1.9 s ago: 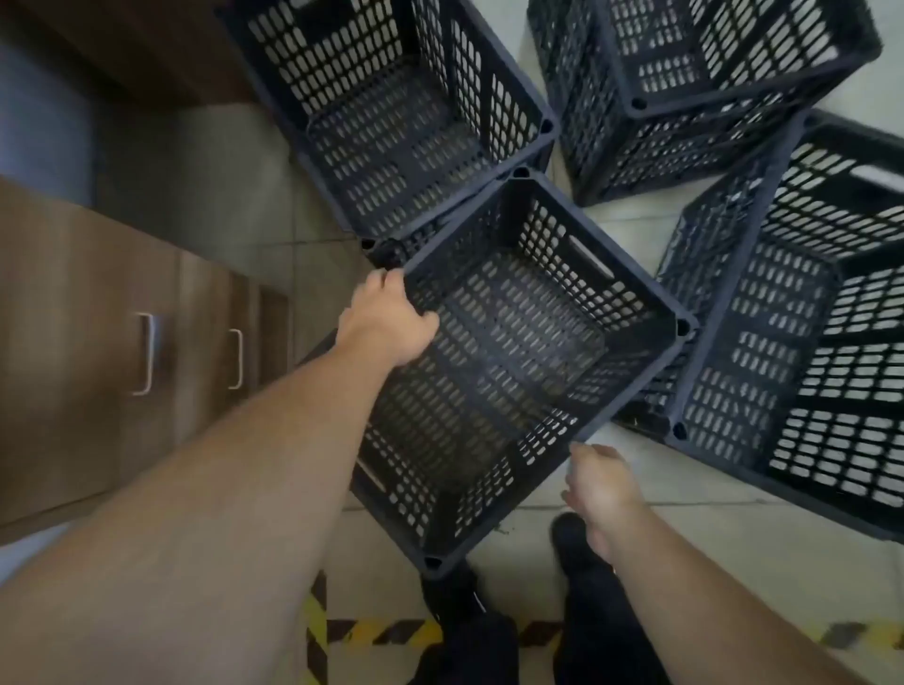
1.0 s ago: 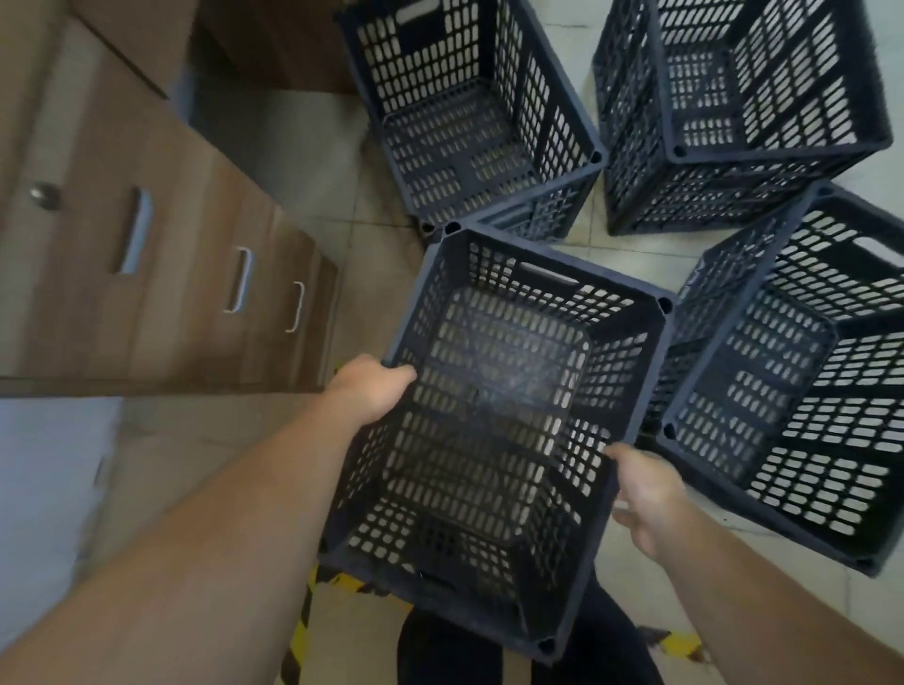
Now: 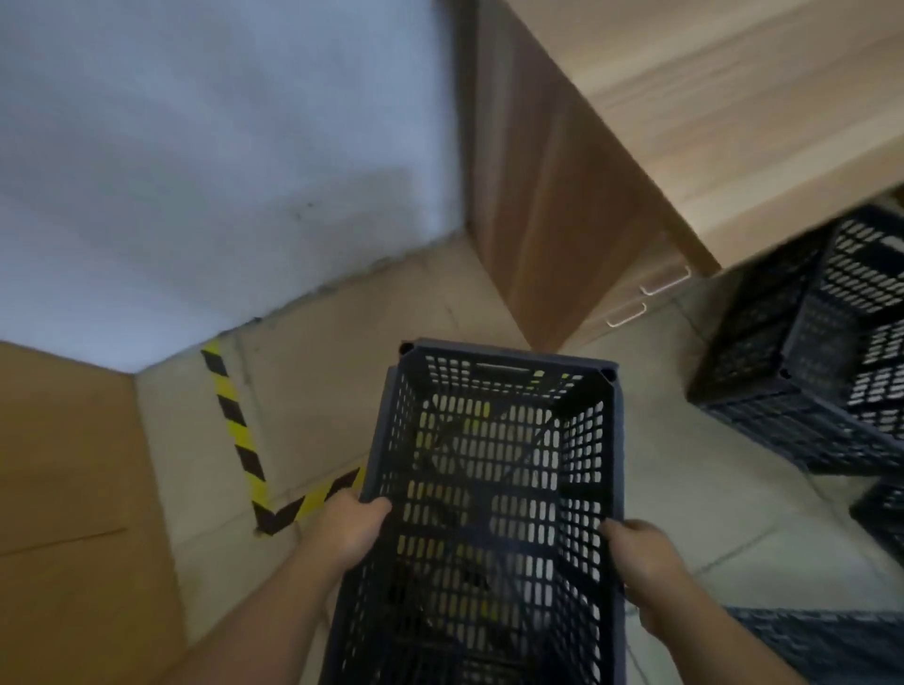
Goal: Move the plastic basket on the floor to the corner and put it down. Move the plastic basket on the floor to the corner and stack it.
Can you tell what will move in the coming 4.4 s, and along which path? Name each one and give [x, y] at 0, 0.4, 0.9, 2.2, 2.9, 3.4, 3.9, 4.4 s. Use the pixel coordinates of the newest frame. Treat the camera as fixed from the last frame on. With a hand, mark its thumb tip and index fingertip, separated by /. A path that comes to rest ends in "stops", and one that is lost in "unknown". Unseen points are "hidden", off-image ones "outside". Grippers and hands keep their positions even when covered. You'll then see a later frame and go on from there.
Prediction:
black plastic basket: [487, 520] [378, 465] [330, 384] [313, 360] [309, 341] stops
left hand: [389, 493]/[385, 511] [250, 462]/[259, 474] [208, 383]/[214, 386] [250, 366]/[240, 362] [394, 361]/[383, 326] [704, 553]/[672, 484] outside outside
right hand: [605, 526]/[599, 538] [459, 414]/[461, 426] [368, 311]/[382, 323] [328, 330]/[354, 324] [480, 383]/[517, 383] [823, 681]/[837, 675] outside outside

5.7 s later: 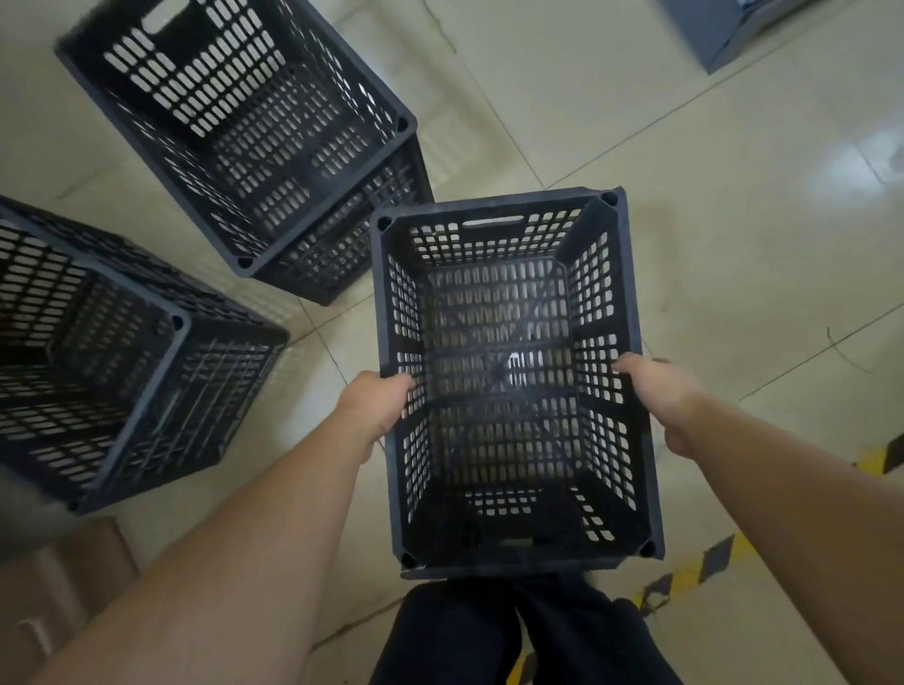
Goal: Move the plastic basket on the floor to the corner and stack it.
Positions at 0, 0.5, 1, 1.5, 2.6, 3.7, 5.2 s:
black plastic basket: [511, 381] [487, 472] [397, 576] outside outside outside hidden
left hand: [408, 379]/[400, 390] [277, 517]/[277, 545] outside outside outside outside outside
right hand: [620, 362]/[622, 376] [601, 433]/[614, 456] [476, 533]/[509, 545] outside outside outside outside

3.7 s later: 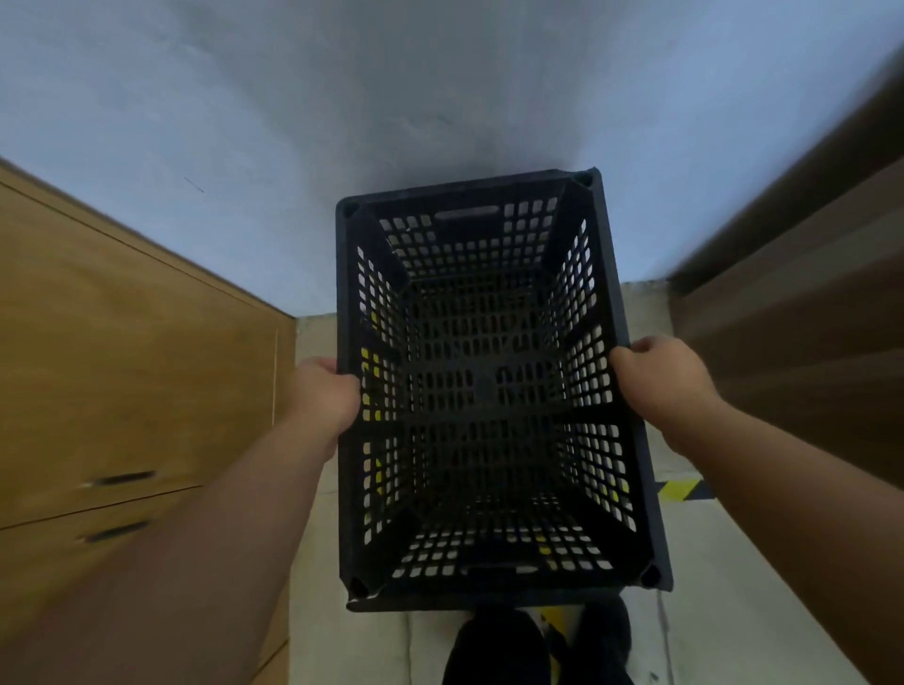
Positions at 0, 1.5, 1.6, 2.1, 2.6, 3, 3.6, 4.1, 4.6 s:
black plastic basket: [492, 393] [708, 545] stops
left hand: [348, 382]/[359, 372] outside outside outside outside outside outside outside outside
right hand: [615, 355]/[616, 377] outside outside unknown

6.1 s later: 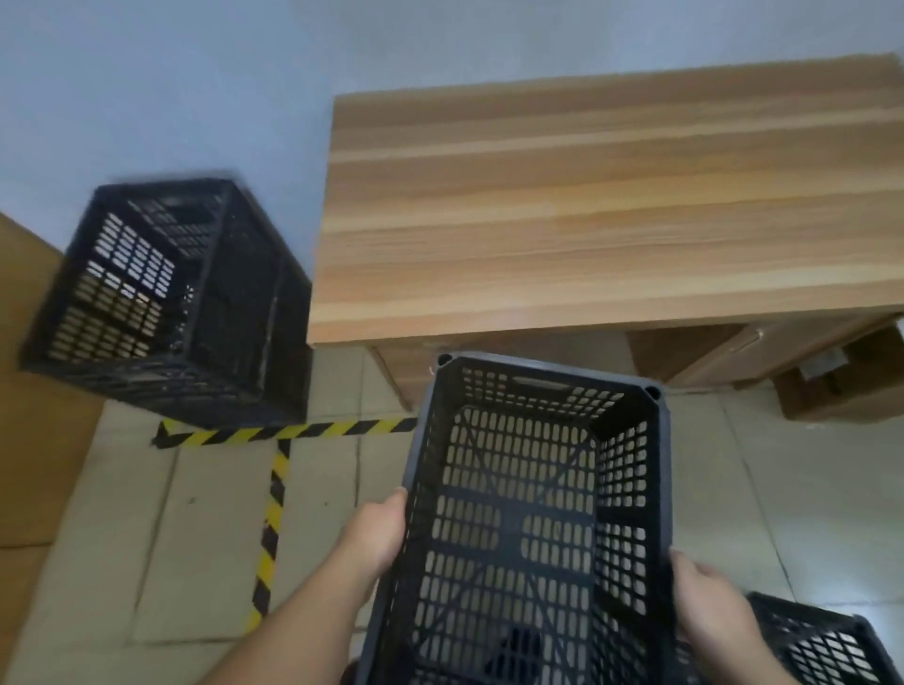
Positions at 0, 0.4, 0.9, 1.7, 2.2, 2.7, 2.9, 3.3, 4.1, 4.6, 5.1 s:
black plastic basket: [525, 534] [359, 585] [74, 615] outside outside outside outside outside outside outside outside
left hand: [397, 485]/[402, 520] [188, 573]/[212, 606] outside outside outside outside outside outside outside outside outside/[39, 83]
right hand: [682, 543]/[674, 576] [479, 548]/[481, 597] [200, 528]/[198, 576] outside [26, 128]/[10, 159] [53, 103]/[54, 132] [56, 110]/[67, 140] [76, 134]/[85, 148] [67, 128]/[88, 143] [22, 105]/[81, 116] [99, 140]/[181, 151]

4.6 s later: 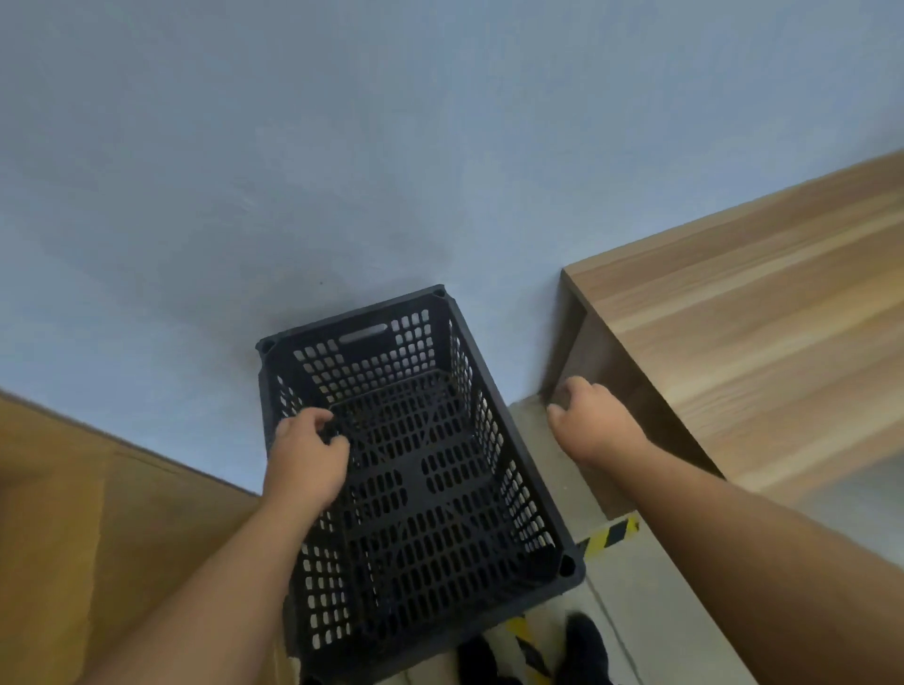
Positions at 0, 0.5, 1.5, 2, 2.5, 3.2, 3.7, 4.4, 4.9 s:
left hand: [336, 435]/[328, 410] [633, 418]/[622, 386] outside outside outside outside outside outside outside
right hand: [552, 401]/[564, 387] [885, 453]/[887, 431] outside outside outside outside outside outside outside

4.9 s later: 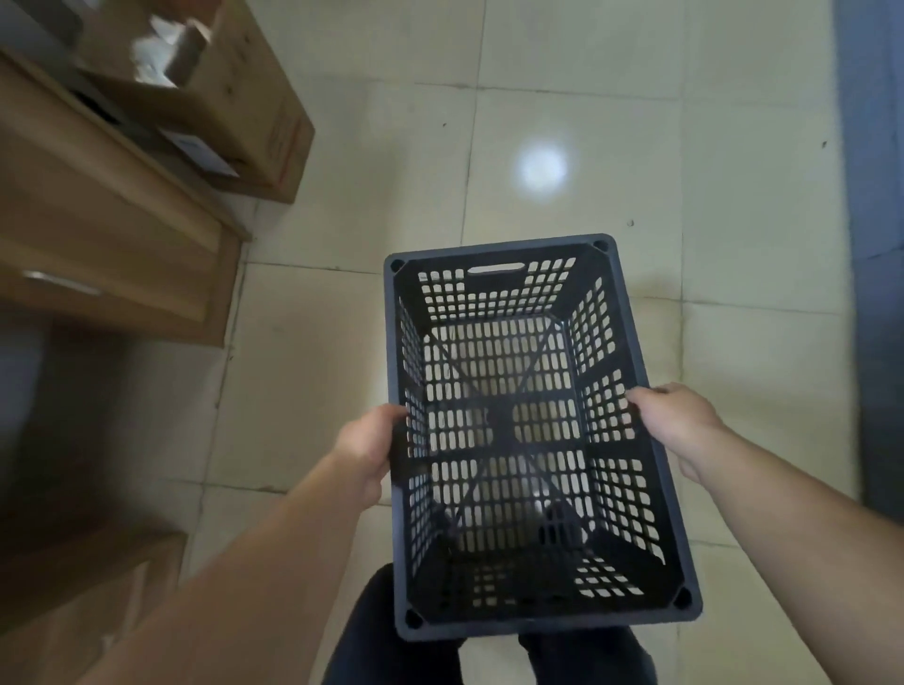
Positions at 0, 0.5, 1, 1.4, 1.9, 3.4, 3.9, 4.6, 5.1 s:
black plastic basket: [523, 435] [448, 425] [204, 533] outside hidden hidden hidden hidden hidden
left hand: [405, 417]/[415, 426] [94, 471]/[146, 474] unknown
right hand: [635, 389]/[638, 406] [678, 342]/[679, 399] [197, 189]/[347, 331] unknown

